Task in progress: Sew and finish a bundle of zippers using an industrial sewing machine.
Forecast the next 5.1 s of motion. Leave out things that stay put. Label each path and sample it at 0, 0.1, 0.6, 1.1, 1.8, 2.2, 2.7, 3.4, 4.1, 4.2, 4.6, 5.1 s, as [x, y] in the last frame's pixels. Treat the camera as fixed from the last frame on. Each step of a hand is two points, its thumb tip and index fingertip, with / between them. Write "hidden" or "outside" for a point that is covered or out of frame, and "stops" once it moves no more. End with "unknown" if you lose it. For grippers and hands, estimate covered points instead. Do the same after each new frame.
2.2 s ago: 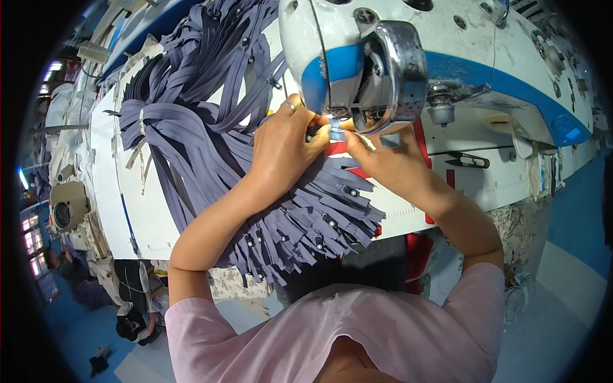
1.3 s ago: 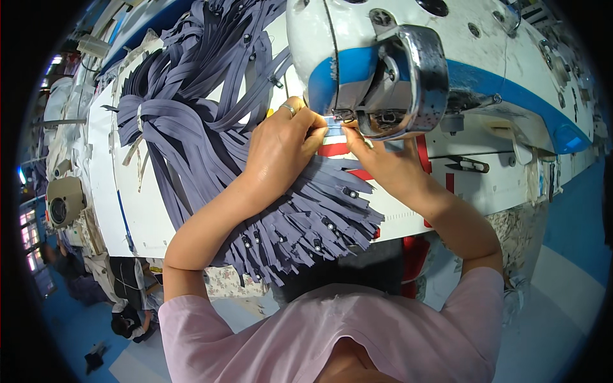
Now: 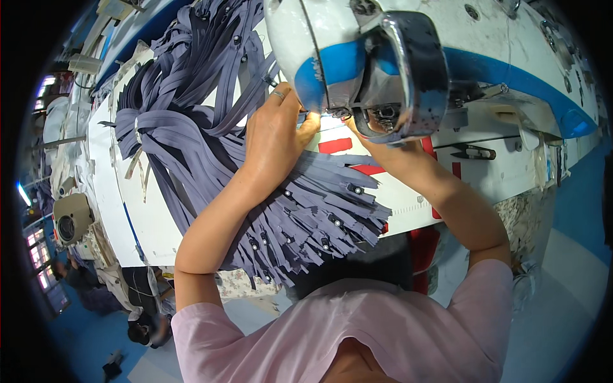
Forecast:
gray-purple zipper: hidden hidden hidden hidden hidden hidden [238, 149] [226, 129] [237, 121] stops
left hand: [312, 118]/[303, 105] [307, 119]/[299, 106] [310, 119]/[298, 106] [310, 118]/[297, 100] [314, 120]/[301, 102] [301, 102]/[292, 102] [338, 153]/[334, 138] [305, 135]/[299, 120] [327, 133]/[320, 127] [326, 132]/[319, 127] [321, 120]/[312, 110] [313, 120]/[305, 105]
right hand: [365, 116]/[344, 98] [358, 136]/[345, 115] [353, 122]/[342, 98] [352, 117]/[350, 105] [357, 119]/[348, 98] [368, 155]/[372, 136] [364, 141]/[358, 130] [356, 134]/[359, 125] [355, 135]/[358, 116] [352, 136]/[357, 116] [358, 131]/[357, 114] [354, 125]/[362, 120]

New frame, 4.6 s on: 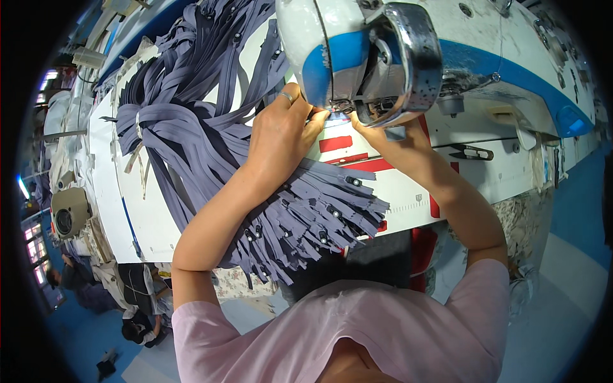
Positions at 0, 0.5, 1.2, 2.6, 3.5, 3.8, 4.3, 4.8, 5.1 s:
gray-purple zipper: [238, 117] [237, 116] [238, 114] [239, 113] [240, 111] [211, 98] hidden hidden hidden
gray-purple zipper: hidden hidden hidden hidden hidden [263, 141] [237, 130] [234, 123] [238, 123]
left hand: [322, 119]/[312, 108] [313, 118]/[306, 104] [314, 115]/[308, 98] [314, 119]/[306, 98] [313, 114]/[307, 98] [263, 78]/[260, 69] [321, 138]/[312, 129] [323, 133]/[321, 117] [332, 136]/[325, 119]
right hand: [358, 130]/[357, 114] [353, 123]/[361, 119] [383, 120]/[365, 111] [363, 120]/[354, 105] [361, 125]/[358, 113] [362, 164]/[369, 155] [366, 141]/[366, 131] [354, 124]/[358, 114] [356, 129]/[360, 119]

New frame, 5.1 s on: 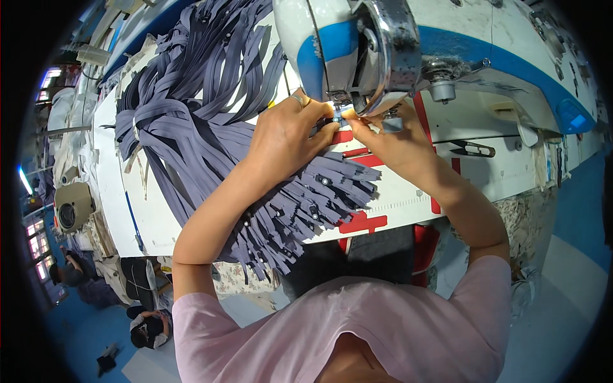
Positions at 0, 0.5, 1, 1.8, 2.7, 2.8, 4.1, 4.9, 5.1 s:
left hand: [331, 131]/[323, 115] [327, 126]/[320, 117] [322, 114]/[315, 102] [313, 113]/[312, 97] [314, 112]/[308, 96] [315, 113]/[308, 96] [258, 170]/[266, 154] [314, 116]/[304, 107] [320, 120]/[316, 114]
right hand: [356, 125]/[359, 115] [357, 125]/[358, 115] [354, 117]/[360, 115] [361, 116]/[359, 109] [358, 132]/[359, 98] [358, 134]/[358, 99] [335, 162]/[333, 157] [356, 124]/[365, 121] [358, 125]/[361, 118]

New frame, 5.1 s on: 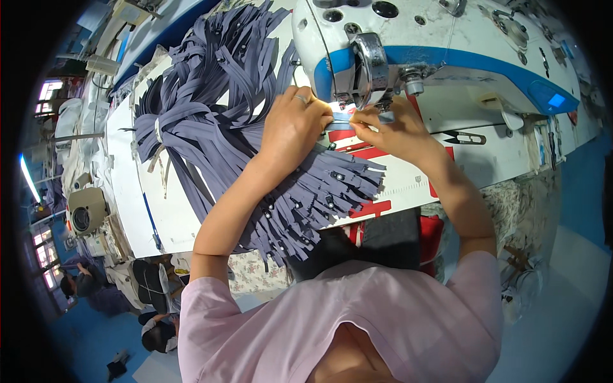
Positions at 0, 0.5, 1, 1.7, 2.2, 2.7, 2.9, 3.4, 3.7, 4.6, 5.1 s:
gray-purple zipper: [248, 124] [251, 124] [252, 121] [252, 115] [253, 115] [252, 116] [252, 118] [252, 116] [252, 116] [251, 115] [224, 102]
left hand: [327, 120]/[324, 115] [335, 120]/[334, 112] [329, 113]/[322, 112] [322, 110]/[311, 108] [322, 109]/[312, 106] [322, 108]/[312, 106] [320, 108]/[312, 103] [319, 108]/[312, 103] [317, 109]/[311, 103] [319, 108]/[309, 101] [279, 64]/[269, 50]
right hand: [361, 123]/[362, 116] [358, 120]/[362, 113] [356, 115]/[367, 110] [356, 112]/[365, 108] [363, 118]/[369, 111] [363, 118]/[356, 107] [366, 115]/[364, 107] [358, 119]/[360, 98] [356, 125]/[357, 94] [355, 110]/[366, 105] [346, 154]/[353, 143]

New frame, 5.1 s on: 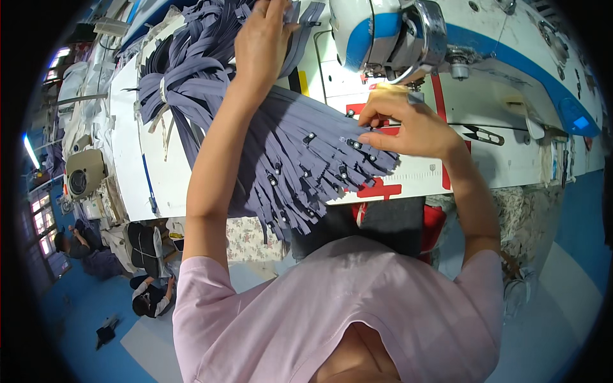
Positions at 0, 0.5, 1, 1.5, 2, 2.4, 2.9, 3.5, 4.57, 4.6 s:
left hand: [303, 31]/[295, 15] [339, 147]/[336, 126] [346, 85]/[338, 73] [360, 102]/[351, 83] [355, 93]/[350, 88] [349, 94]/[344, 85] [353, 95]/[353, 87] [348, 88]/[338, 83] [341, 87]/[343, 75] [342, 87]/[344, 75]
right hand: [364, 131]/[372, 122] [372, 125]/[375, 119] [390, 101]/[394, 96] [380, 99]/[385, 89] [377, 97]/[382, 88] [376, 100]/[384, 96] [376, 101]/[391, 98] [380, 95]/[385, 91] [386, 101]/[385, 98] [387, 102]/[386, 98]

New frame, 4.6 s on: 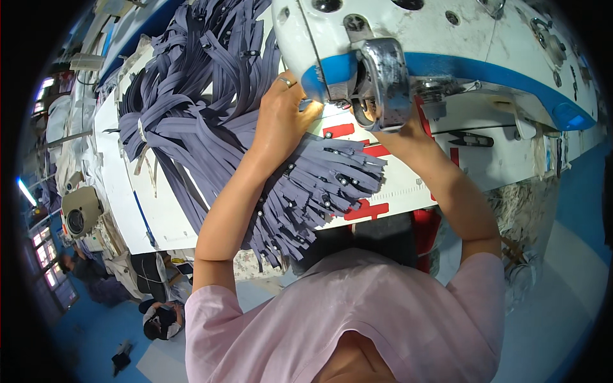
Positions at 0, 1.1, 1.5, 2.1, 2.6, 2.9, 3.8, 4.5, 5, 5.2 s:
gray-purple zipper: [241, 115] [243, 115] [241, 114] [228, 117] [241, 111] [241, 111] hidden hidden hidden hidden
left hand: [315, 107]/[315, 93] [314, 104]/[310, 89] [316, 106]/[312, 91] [298, 92]/[296, 85] [316, 141]/[319, 124] [313, 120]/[314, 107] [329, 114]/[325, 104] [321, 107]/[313, 104] [317, 102]/[305, 98] [317, 102]/[307, 95]
right hand: [364, 115]/[363, 110] [369, 112]/[377, 112] [366, 108]/[374, 109] [351, 130]/[358, 122] [354, 119]/[359, 117] [376, 105]/[385, 101] [360, 114]/[371, 106] [363, 112]/[362, 101] [354, 107]/[356, 102] [353, 106]/[355, 101]

